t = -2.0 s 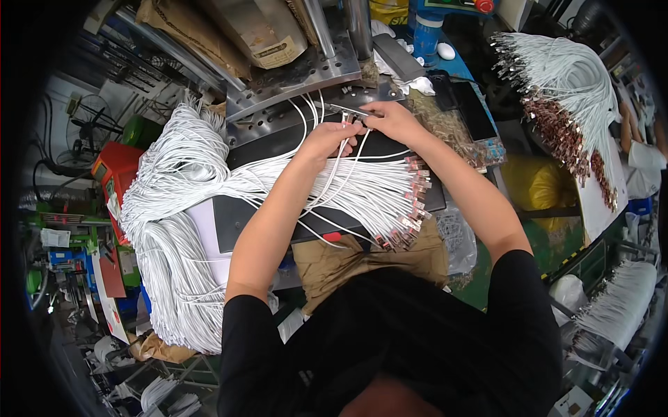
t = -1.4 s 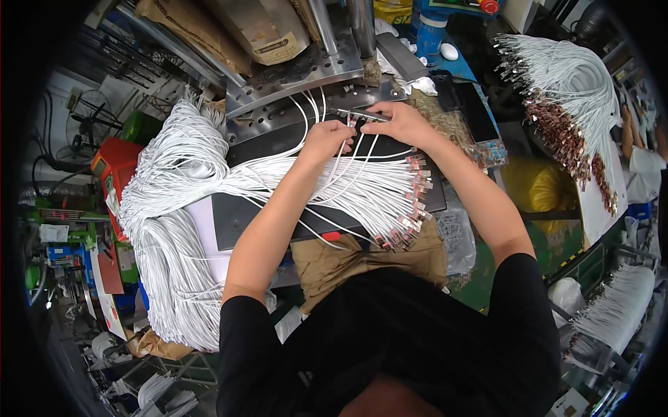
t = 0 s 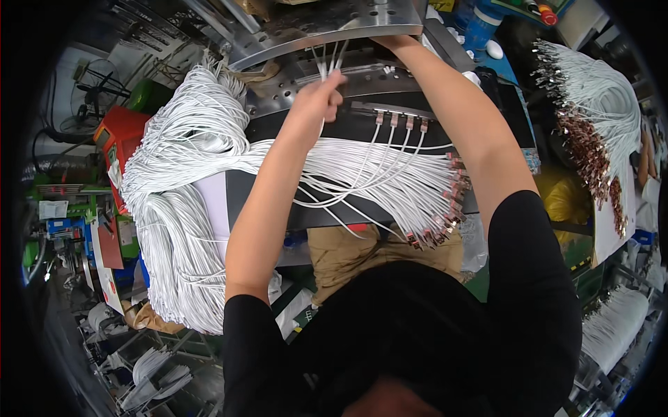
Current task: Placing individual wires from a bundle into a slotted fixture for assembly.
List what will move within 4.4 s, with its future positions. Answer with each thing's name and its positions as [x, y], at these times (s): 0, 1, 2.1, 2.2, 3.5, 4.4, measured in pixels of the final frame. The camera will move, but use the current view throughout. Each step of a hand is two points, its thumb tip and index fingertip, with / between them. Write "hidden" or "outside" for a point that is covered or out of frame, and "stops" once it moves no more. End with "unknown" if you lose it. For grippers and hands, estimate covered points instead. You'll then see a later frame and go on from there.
slotted metal fixture bar: [391, 109] [368, 94] hidden hidden hidden hidden
small bunch of white cables: [395, 144] [370, 125] [340, 91] [342, 89] [335, 93] [335, 93]
left hand: [342, 74]/[354, 88] [388, 155]/[382, 150] [329, 62]/[322, 44] [326, 57]/[320, 40] [302, 223]/[317, 225] [414, 182]/[406, 146]
right hand: [359, 19]/[363, 11] [403, 92]/[399, 80] [339, 56]/[337, 40] [346, 54]/[348, 36] [464, 223]/[471, 199] [381, 119]/[370, 107]

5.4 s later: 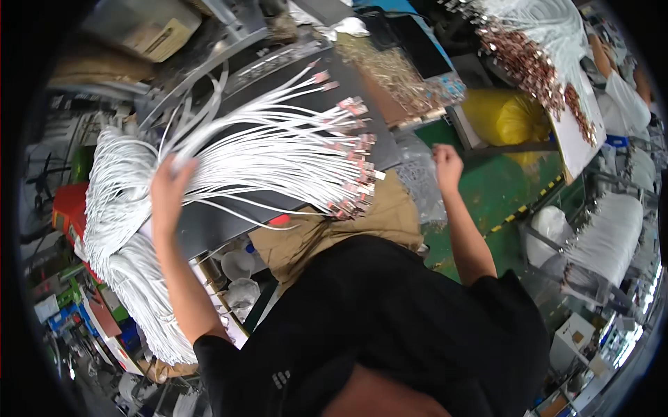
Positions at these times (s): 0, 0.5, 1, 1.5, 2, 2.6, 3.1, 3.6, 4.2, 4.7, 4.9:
slotted metal fixture bar: [266, 65] [266, 65] [266, 65] [266, 65] [266, 65] [266, 65] [269, 74] [272, 79] [269, 78] [278, 81] [276, 80]
small bunch of white cables: [256, 107] [261, 87] [241, 116] [262, 101] [287, 153] [249, 112] [264, 114] [273, 115] [275, 114] [278, 120] [278, 122]
left hand: [188, 159]/[180, 156] [215, 143]/[210, 136] [210, 144]/[211, 144] [232, 128]/[229, 131] [282, 166]/[292, 169] [240, 83]/[254, 80] [264, 93]/[274, 92] [290, 102]/[288, 108] [284, 100]/[289, 104] [288, 107]/[287, 114] [289, 110]/[288, 117]
right hand: [439, 147]/[435, 146] [319, 77]/[304, 55] [294, 106]/[276, 96] [297, 91]/[292, 79] [293, 111]/[288, 94] [309, 120]/[310, 117] [298, 84]/[289, 69] [295, 73]/[288, 77] [290, 79]/[288, 77] [296, 86]/[292, 80] [296, 88]/[291, 80]

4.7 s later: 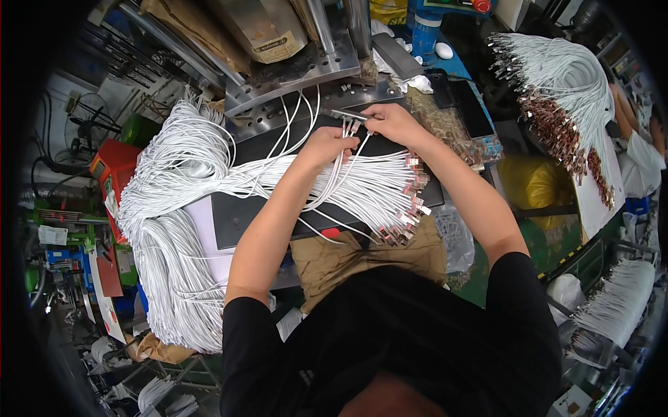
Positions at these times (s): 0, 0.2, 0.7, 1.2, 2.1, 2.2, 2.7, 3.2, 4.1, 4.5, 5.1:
small bunch of white cables: [300, 113] [300, 113] [300, 113] [300, 113] [300, 113] [291, 105] [139, 128] hidden hidden hidden hidden
small bunch of white cables: [345, 149] [346, 151] [348, 152] [347, 152] [356, 155] [356, 155] [356, 155] [359, 153] [312, 108] [312, 106] [299, 109]
white plastic runner frame: hidden hidden hidden hidden hidden hidden [309, 77] [348, 111] stops
left hand: [357, 140]/[355, 146] [358, 142]/[355, 148] [354, 134]/[351, 143] [338, 125]/[344, 139] [275, 84]/[282, 95] [292, 84]/[303, 94] [152, 127]/[168, 124] [356, 181]/[355, 174] [298, 82]/[293, 68] [292, 84]/[283, 67] [286, 252]/[301, 261]
right hand: [368, 124]/[363, 118] [367, 125]/[362, 118] [365, 130]/[365, 122] [368, 131]/[367, 122] [352, 87]/[356, 79] [333, 65]/[336, 52] [316, 49]/[318, 42] [389, 127]/[386, 116] [311, 65]/[316, 54] [311, 79]/[316, 68] [454, 221]/[458, 222]

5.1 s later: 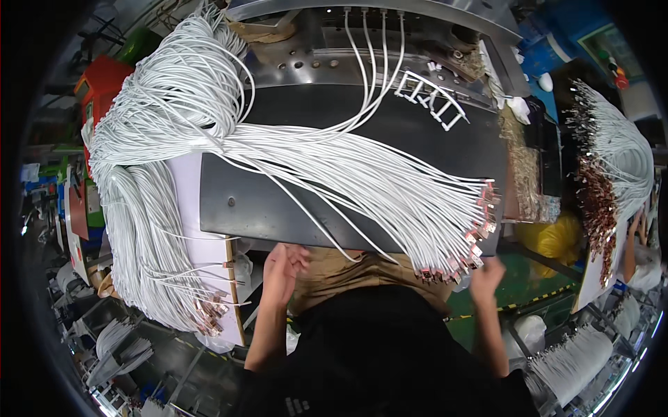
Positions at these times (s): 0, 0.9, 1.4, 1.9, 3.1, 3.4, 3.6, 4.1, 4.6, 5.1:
small bunch of white cables: hidden hidden hidden hidden hidden hidden [383, 124] [449, 168] [396, 111] [423, 196]
white plastic runner frame: [430, 100] [430, 100] [430, 100] [430, 100] [485, 206] hidden hidden hidden hidden hidden
left hand: [288, 245]/[303, 259] [286, 233]/[301, 236] [422, 236]/[429, 220] [273, 232]/[284, 238] [370, 166]/[375, 133] [288, 128]/[288, 113] [266, 97]/[263, 95] [441, 165]/[434, 147] [336, 111]/[327, 110] [437, 195]/[436, 211]
right hand: [478, 255]/[481, 257] [457, 256]/[462, 239] [477, 151]/[470, 143] [435, 257]/[435, 252] [512, 200]/[496, 198] [453, 267]/[453, 271] [456, 241]/[457, 243] [483, 179]/[501, 144] [444, 149]/[443, 128] [445, 173]/[441, 153]

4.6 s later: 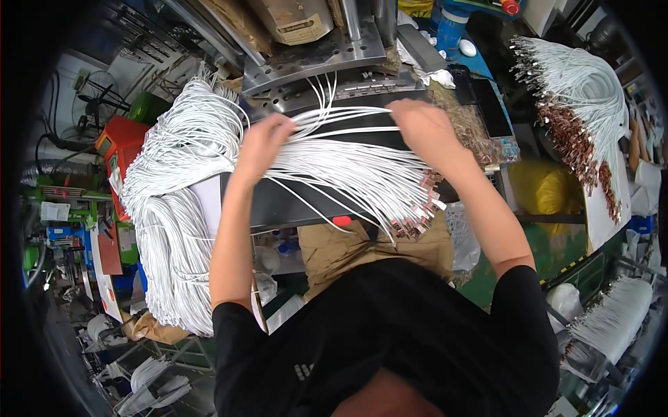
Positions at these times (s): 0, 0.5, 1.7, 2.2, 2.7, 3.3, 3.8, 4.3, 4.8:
slotted metal fixture bar: [367, 90] [367, 90] [366, 94] [363, 94] [372, 100] [372, 97] [369, 107] [367, 112] [367, 112]
small bunch of white cables: [324, 94] [324, 94] [324, 94] [324, 94] [324, 94] [324, 94] [324, 94] [315, 79] [102, 135]
small bunch of white cables: [344, 114] [377, 165] [358, 132] [355, 133] [360, 132] [360, 133] [365, 141] [370, 143] [370, 143]
left hand: [300, 124]/[297, 125] [381, 158]/[389, 173] [375, 118]/[378, 126] [368, 120]/[367, 127] [369, 118]/[368, 125] [350, 116]/[353, 123] [359, 118]/[361, 132] [322, 80]/[334, 92] [153, 121]/[160, 124]
right hand: [388, 130]/[383, 115] [384, 142]/[377, 129] [388, 99]/[376, 101] [386, 107]/[379, 101] [381, 113]/[381, 105] [385, 111]/[390, 102] [382, 121]/[384, 115] [342, 35]/[348, 32] [333, 41]/[338, 40]

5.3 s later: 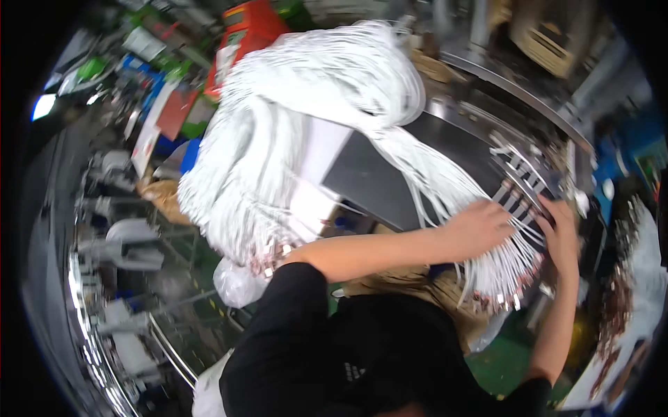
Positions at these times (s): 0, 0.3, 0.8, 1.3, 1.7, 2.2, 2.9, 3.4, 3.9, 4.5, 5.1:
slotted metal fixture bar: [524, 188] [526, 150] hidden hidden hidden hidden hidden hidden hidden hidden hidden
small bunch of white cables: [506, 211] [513, 174] [492, 151] [498, 133] [495, 141] stops
small bunch of white cables: hidden hidden hidden hidden hidden hidden hidden hidden hidden [492, 193] [515, 222]
left hand: [498, 242]/[509, 230] [499, 217]/[501, 211] [521, 135]/[510, 135] [494, 104]/[498, 84] [501, 105]/[504, 83] [445, 213]/[442, 230] [381, 219]/[391, 229] [379, 224]/[393, 238] [500, 267]/[514, 243] [427, 133]/[424, 123] [511, 216]/[518, 203]
right hand: [543, 217]/[543, 199] [553, 172]/[551, 164] [554, 101]/[557, 101] [521, 106]/[525, 99] [514, 114]/[522, 105] [587, 250]/[585, 237] [498, 309]/[511, 294] [493, 311]/[499, 303] [518, 188]/[522, 172] [487, 304]/[478, 306] [514, 239]/[543, 206]

